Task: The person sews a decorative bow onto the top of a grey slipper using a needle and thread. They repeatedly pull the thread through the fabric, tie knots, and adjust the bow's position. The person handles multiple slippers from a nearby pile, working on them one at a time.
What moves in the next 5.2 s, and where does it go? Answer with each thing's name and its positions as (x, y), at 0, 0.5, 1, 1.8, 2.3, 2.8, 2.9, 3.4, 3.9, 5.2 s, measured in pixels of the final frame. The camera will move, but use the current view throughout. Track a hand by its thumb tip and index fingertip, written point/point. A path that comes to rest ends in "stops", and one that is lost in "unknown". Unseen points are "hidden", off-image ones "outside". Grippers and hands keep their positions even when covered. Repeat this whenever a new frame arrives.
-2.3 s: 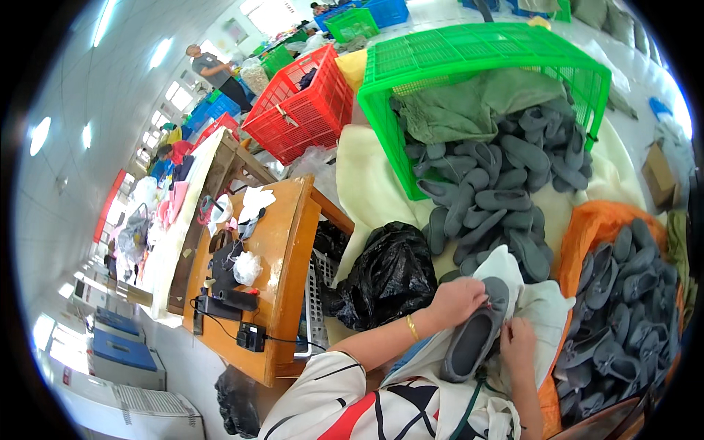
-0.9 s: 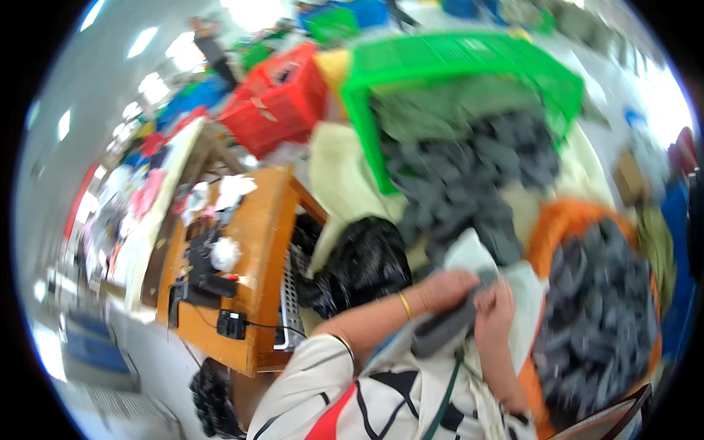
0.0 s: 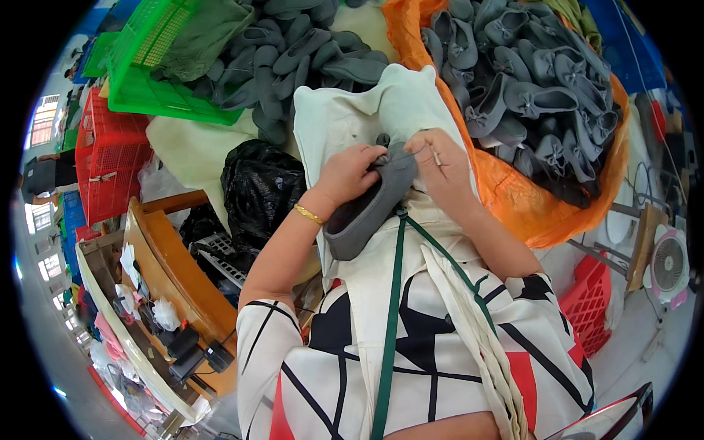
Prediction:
grey slipper with bow: (371, 205) (375, 204) (375, 202) (370, 207) (373, 199) (375, 201) (375, 201) (371, 199) (376, 201) (382, 195)
sewing needle with thread: (405, 152) (439, 179) (411, 164) (379, 161) (540, 132) (542, 136) (552, 143) (464, 133) (395, 185) (428, 128)
left hand: (372, 172)/(381, 153) (392, 170)/(383, 179) (379, 163)/(376, 170) (376, 169)/(374, 175) (370, 171)/(367, 174) (379, 167)/(376, 161) (379, 166)/(377, 160) (376, 158)/(372, 160) (392, 174)/(388, 184) (387, 177)/(384, 177)
right hand: (415, 145)/(413, 150) (443, 176)/(446, 168) (423, 170)/(420, 167) (390, 151)/(387, 153) (551, 129)/(548, 135) (554, 131)/(552, 139) (567, 138)/(565, 145) (469, 141)/(468, 134) (396, 198)/(402, 192) (432, 125)/(427, 130)

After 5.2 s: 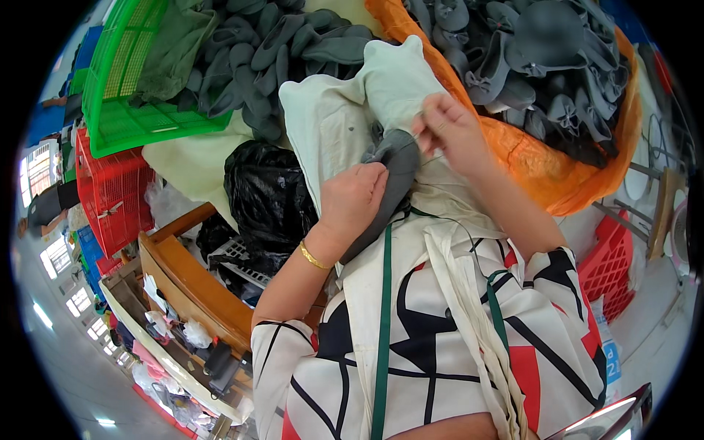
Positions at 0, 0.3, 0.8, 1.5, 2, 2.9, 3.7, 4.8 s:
sewing needle with thread: (422, 114) (556, 83) (563, 93) (639, 85) (391, 145) hidden hidden (419, 159)
small thread snips on green strap: hidden hidden hidden (405, 203) (405, 203) (414, 154) (398, 152) (401, 191)
left hand: (385, 175)/(382, 176) (379, 170)/(377, 169) (377, 165)/(373, 163) (380, 157)/(376, 159) (375, 151)/(370, 151) (379, 149)/(380, 152) (376, 150)/(378, 154) (378, 183)/(380, 188)
right hand: (426, 110)/(422, 116) (566, 80)/(564, 88) (576, 90)/(575, 98) (652, 80)/(645, 81) (412, 160)/(408, 156) (412, 173)/(412, 159) (400, 160)/(406, 148) (431, 161)/(431, 156)

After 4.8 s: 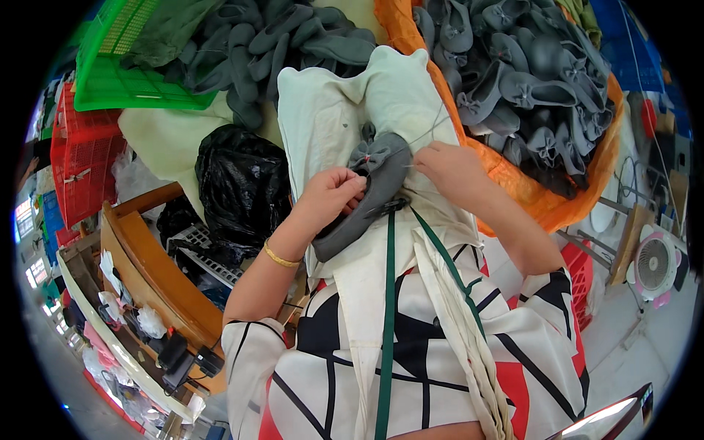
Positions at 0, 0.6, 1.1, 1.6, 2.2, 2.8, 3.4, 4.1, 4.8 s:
grey slipper with bow: (363, 196) (363, 172) (355, 197) (354, 193) (463, 86) hidden hidden hidden hidden
grey fabric bow: hidden hidden hidden hidden hidden hidden hidden (364, 155) (365, 202)
sewing needle with thread: (410, 165) (583, 172) hidden hidden hidden hidden hidden (379, 149) (381, 186)
left hand: (366, 182)/(366, 188) (371, 187)/(375, 172) (385, 208)/(379, 210) (379, 211)/(358, 218) (342, 148)/(341, 133) (326, 138)/(327, 131) (367, 134)/(366, 127) (356, 160)/(355, 151) (357, 208)/(359, 194)
right hand: (421, 169)/(422, 164) (592, 170)/(590, 174) (442, 165)/(443, 154) (389, 184)/(398, 172) (504, 128)/(481, 122) (486, 100)/(476, 100) (410, 120)/(411, 119) (377, 159)/(377, 150) (393, 191)/(389, 184)

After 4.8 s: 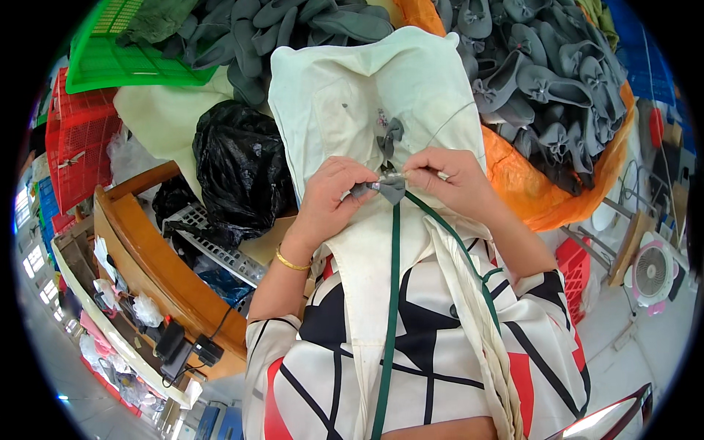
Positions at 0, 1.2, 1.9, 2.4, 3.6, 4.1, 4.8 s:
grey fabric bow: (380, 188) (383, 212) (385, 212) (373, 200) (382, 163) (389, 170) (438, 112)
sewing needle with thread: (399, 173) (388, 204) (389, 197) (380, 201) (396, 157) (404, 163) (460, 118)
left hand: (371, 194)/(374, 180) (380, 214)/(383, 201) (385, 216)/(386, 204) (383, 204)/(382, 195) (383, 167)/(384, 162) (390, 174)/(393, 171) (390, 153)/(392, 153)
right hand: (412, 178)/(408, 171) (401, 205)/(395, 205) (391, 208)/(380, 188) (385, 207)/(392, 203) (400, 167)/(395, 157) (404, 172)/(399, 173) (460, 114)/(455, 118)

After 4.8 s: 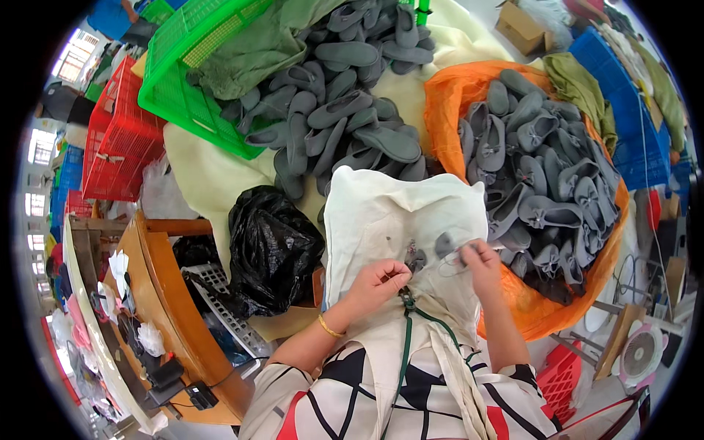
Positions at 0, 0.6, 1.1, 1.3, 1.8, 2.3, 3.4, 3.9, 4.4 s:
grey slipper: (388, 142) (388, 142) (389, 147) (394, 141) (392, 181) (406, 254) (376, 272) stops
grey fabric bow: (448, 246) (462, 216) (459, 216) (456, 213) (461, 226) (460, 264) (376, 279) stops
sewing needle with thread: (464, 252) (473, 222) (470, 221) (467, 220) (475, 224) (474, 266) (399, 270) stops
left hand: (406, 277)/(408, 277) (348, 186)/(349, 188) (386, 145)/(384, 149) (386, 135)/(388, 135) (393, 183)/(400, 169) (406, 273)/(417, 262) (383, 263)/(386, 260) (384, 266)/(384, 259) (387, 270)/(387, 262)
right hand: (465, 249)/(461, 252) (472, 227)/(473, 223) (467, 226)/(468, 221) (466, 224)/(467, 219) (467, 236)/(469, 227) (468, 269)/(462, 260) (408, 277)/(405, 276) stops

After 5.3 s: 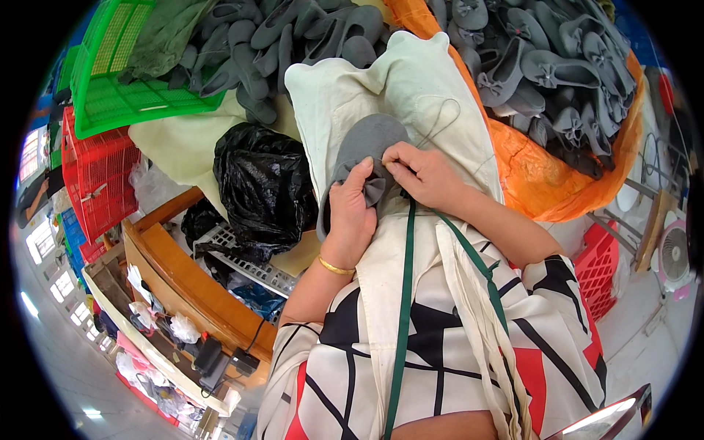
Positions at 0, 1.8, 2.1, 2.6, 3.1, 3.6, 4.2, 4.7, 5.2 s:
grey slipper: (363, 172) (389, 135) (385, 135) (385, 132) stops
grey fabric bow: (364, 180) (399, 156) (393, 168) (391, 157) (388, 158) (388, 159) (397, 161) stops
sewing needle with thread: (383, 163) (592, 135) (587, 127) (517, 121) (400, 169) (398, 168) (403, 172) (407, 170) (409, 169)
left hand: (366, 161)/(370, 156) (406, 163)/(395, 146) (401, 175)/(390, 166) (387, 166)/(388, 165) (380, 163)/(389, 168) (381, 163)/(390, 169) (394, 173)/(393, 169) stops
right hand: (393, 168)/(391, 162) (606, 135)/(601, 141) (599, 126)/(597, 129) (533, 119)/(528, 115) (414, 176)/(408, 169) (412, 174)/(406, 169) (412, 177)/(410, 179) stops

